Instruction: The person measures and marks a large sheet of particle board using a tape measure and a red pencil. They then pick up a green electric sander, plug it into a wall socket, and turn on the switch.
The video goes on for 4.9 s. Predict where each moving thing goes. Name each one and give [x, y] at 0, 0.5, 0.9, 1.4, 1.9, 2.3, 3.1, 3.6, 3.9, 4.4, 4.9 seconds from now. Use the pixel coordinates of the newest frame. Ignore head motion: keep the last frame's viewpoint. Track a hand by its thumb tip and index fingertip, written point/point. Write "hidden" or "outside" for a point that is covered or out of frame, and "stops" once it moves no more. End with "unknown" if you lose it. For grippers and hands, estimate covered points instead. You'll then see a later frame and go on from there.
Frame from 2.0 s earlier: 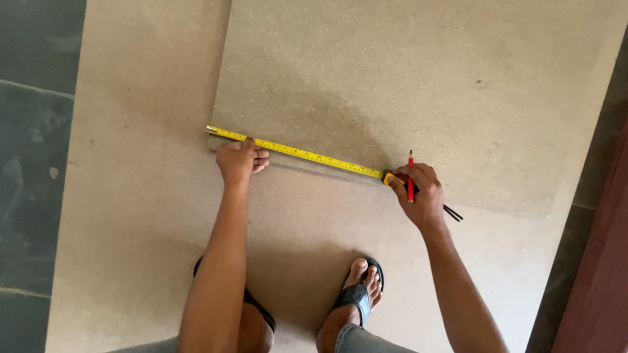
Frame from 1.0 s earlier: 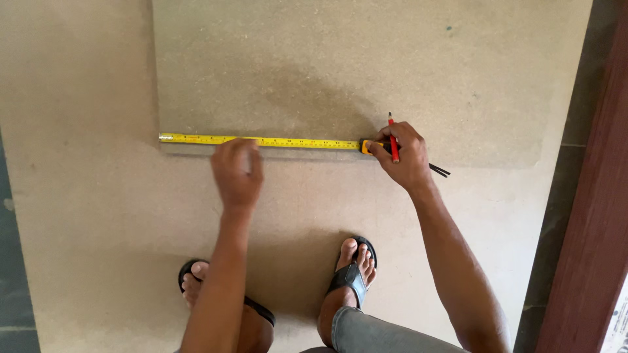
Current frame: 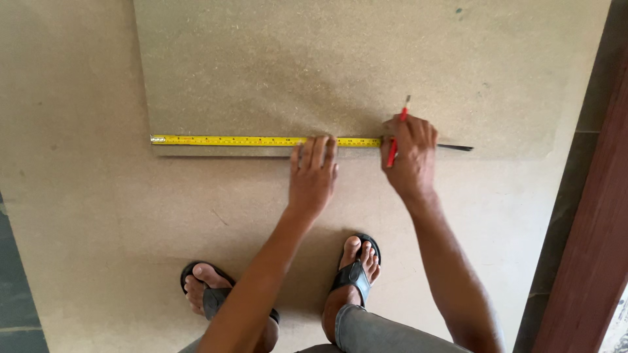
yellow and black tape measure: [387, 143] [377, 138] [396, 129] [381, 138] [380, 120] [360, 124] [358, 134] [400, 123] [380, 128] [364, 139] [374, 132]
red pencil: [397, 135] [335, 138] [356, 140] [340, 151] [344, 135] [371, 115] [378, 129] [417, 126] [339, 148] [325, 145] [332, 135]
left hand: [337, 167]/[331, 139] [314, 168]/[314, 141] [273, 171]/[267, 147] [278, 171]/[269, 140] [274, 171]/[271, 137] [271, 164]/[266, 137] [276, 166]/[274, 140] [270, 167]/[266, 139] [270, 170]/[269, 144] stops
right hand: [390, 134]/[389, 123] [328, 135]/[321, 125] [347, 129]/[336, 121] [326, 137]/[322, 128] [332, 139]/[326, 123] [353, 122]/[366, 101] [352, 126]/[365, 113] [404, 118]/[410, 104] [337, 135]/[330, 126] [315, 133]/[312, 130] [315, 141]/[312, 137]

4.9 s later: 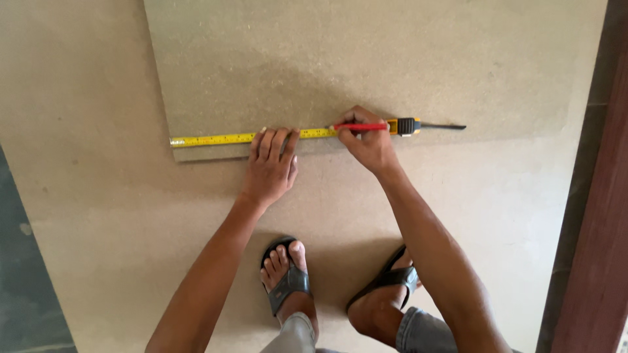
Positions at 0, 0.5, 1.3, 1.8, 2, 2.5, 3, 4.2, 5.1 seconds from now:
yellow and black tape measure: [404, 126] [397, 133] [415, 127] [417, 127] [416, 126] [414, 126] [414, 131] [404, 141] [390, 142]
red pencil: [359, 126] [351, 130] [367, 127] [370, 128] [369, 127] [369, 126] [369, 132] [360, 139] [354, 135]
left hand: [294, 160]/[295, 133] [296, 162]/[296, 135] [300, 153]/[303, 126] [302, 155]/[304, 127] [303, 153]/[305, 126] [301, 153]/[303, 126] [303, 159]/[304, 133] [292, 167]/[295, 141] [291, 173]/[291, 149]

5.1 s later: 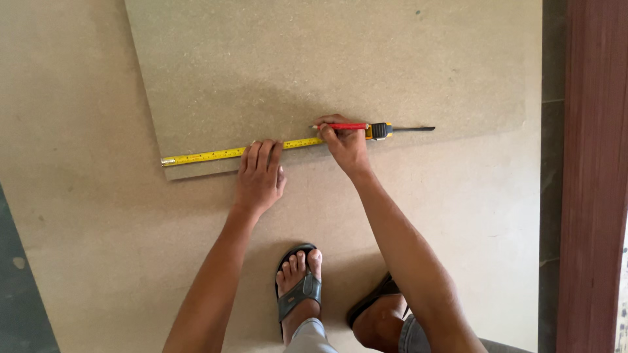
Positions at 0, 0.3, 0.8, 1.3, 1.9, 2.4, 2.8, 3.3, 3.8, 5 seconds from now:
yellow and black tape measure: [379, 130] [377, 135] [360, 137] [359, 139] [355, 136] [364, 136] [364, 134] [365, 135] [341, 143] [270, 140]
red pencil: [342, 126] [339, 129] [363, 140] [363, 141] [312, 148] [325, 137] [323, 135] [323, 137] [348, 149] [435, 165]
left hand: [281, 168]/[279, 142] [277, 170]/[276, 146] [277, 168]/[277, 143] [277, 167]/[277, 142] [281, 171]/[280, 142] [282, 170]/[280, 141] [280, 169]/[280, 140] [281, 167]/[280, 138] [283, 172]/[289, 149] [273, 146]/[278, 130]
right hand: [325, 126]/[319, 123] [322, 125]/[316, 120] [348, 139]/[357, 130] [349, 142]/[358, 133] [301, 136]/[290, 123] [309, 138]/[304, 136] [306, 136]/[302, 134] [308, 134]/[302, 127] [333, 150]/[339, 134] [423, 138]/[419, 141]

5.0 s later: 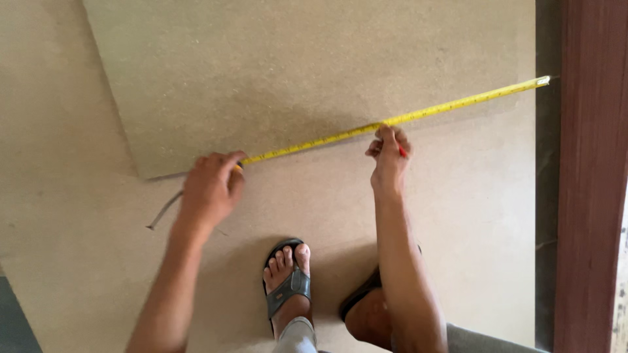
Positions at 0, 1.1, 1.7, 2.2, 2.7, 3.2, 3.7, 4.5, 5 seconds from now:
yellow and black tape measure: [235, 167] [218, 142] [214, 152] [191, 164] [197, 161] [228, 179] [254, 197] [232, 216] [226, 198]
red pencil: [400, 150] [329, 152] [327, 154] [367, 167] [376, 166] [380, 168] [404, 160] [308, 191] [243, 191]
left hand: [238, 171]/[240, 156] [229, 151]/[228, 135] [225, 157]/[223, 140] [206, 172]/[207, 151] [210, 174]/[214, 150] [240, 192]/[242, 172] [265, 207]/[265, 188] [234, 212]/[218, 191] [205, 193]/[210, 191]
right hand: [383, 128]/[380, 131] [315, 153]/[331, 129] [313, 155]/[325, 131] [350, 160]/[365, 144] [362, 157]/[377, 143] [365, 159]/[382, 145] [396, 145]/[412, 140] [295, 176]/[295, 159] [217, 194]/[224, 185]

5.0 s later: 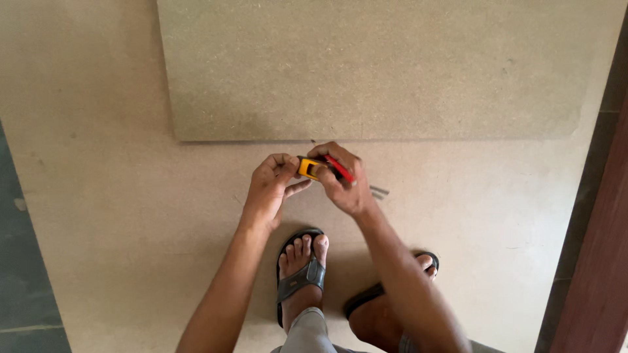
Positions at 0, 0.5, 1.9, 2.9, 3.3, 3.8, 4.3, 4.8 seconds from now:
yellow and black tape measure: [314, 169] [437, 107] [437, 101] [427, 112] [437, 110] [435, 114] [436, 118] [406, 121]
red pencil: [338, 167] [468, 99] [457, 92] [424, 115] [375, 118] [373, 119] [374, 119] [412, 122]
left hand: [294, 158]/[294, 159] [169, 121]/[166, 133] [178, 125]/[173, 135] [330, 162]/[327, 132] [328, 159]/[325, 130] [326, 160]/[325, 132] [326, 157]/[327, 129] [311, 160]/[309, 130]
right hand: [316, 162]/[316, 156] [438, 104]/[452, 88] [439, 84]/[454, 72] [419, 97]/[416, 88] [357, 122]/[359, 119] [353, 122]/[356, 121] [356, 119]/[360, 119] [394, 122]/[408, 96]

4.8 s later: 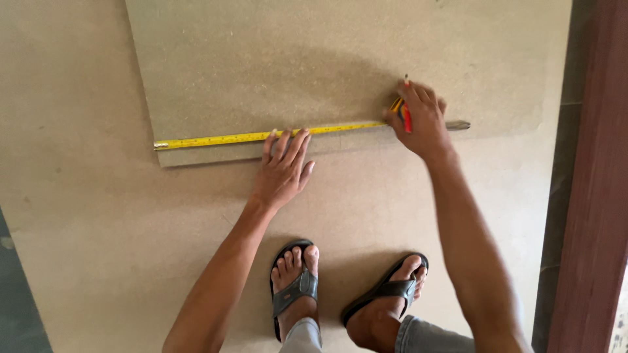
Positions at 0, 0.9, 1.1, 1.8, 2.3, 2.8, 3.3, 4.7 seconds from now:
yellow and black tape measure: [400, 110] [284, 192] [286, 199] [188, 104] [288, 71] [329, 79] [311, 91] [283, 119]
red pencil: [406, 110] [317, 196] [319, 187] [506, 122] [432, 115] [421, 113] [424, 117] [424, 121]
left hand: [313, 163]/[306, 134] [297, 191]/[276, 162] [295, 206]/[283, 156] [194, 111]/[201, 96] [300, 78]/[297, 68] [339, 88]/[336, 76] [321, 102]/[320, 83] [299, 127]/[297, 109]
right hand: [388, 113]/[398, 85] [303, 185]/[296, 179] [303, 186]/[298, 174] [483, 112]/[489, 105] [424, 104]/[441, 94] [413, 101]/[425, 92] [414, 103]/[426, 92] [415, 112]/[428, 97]

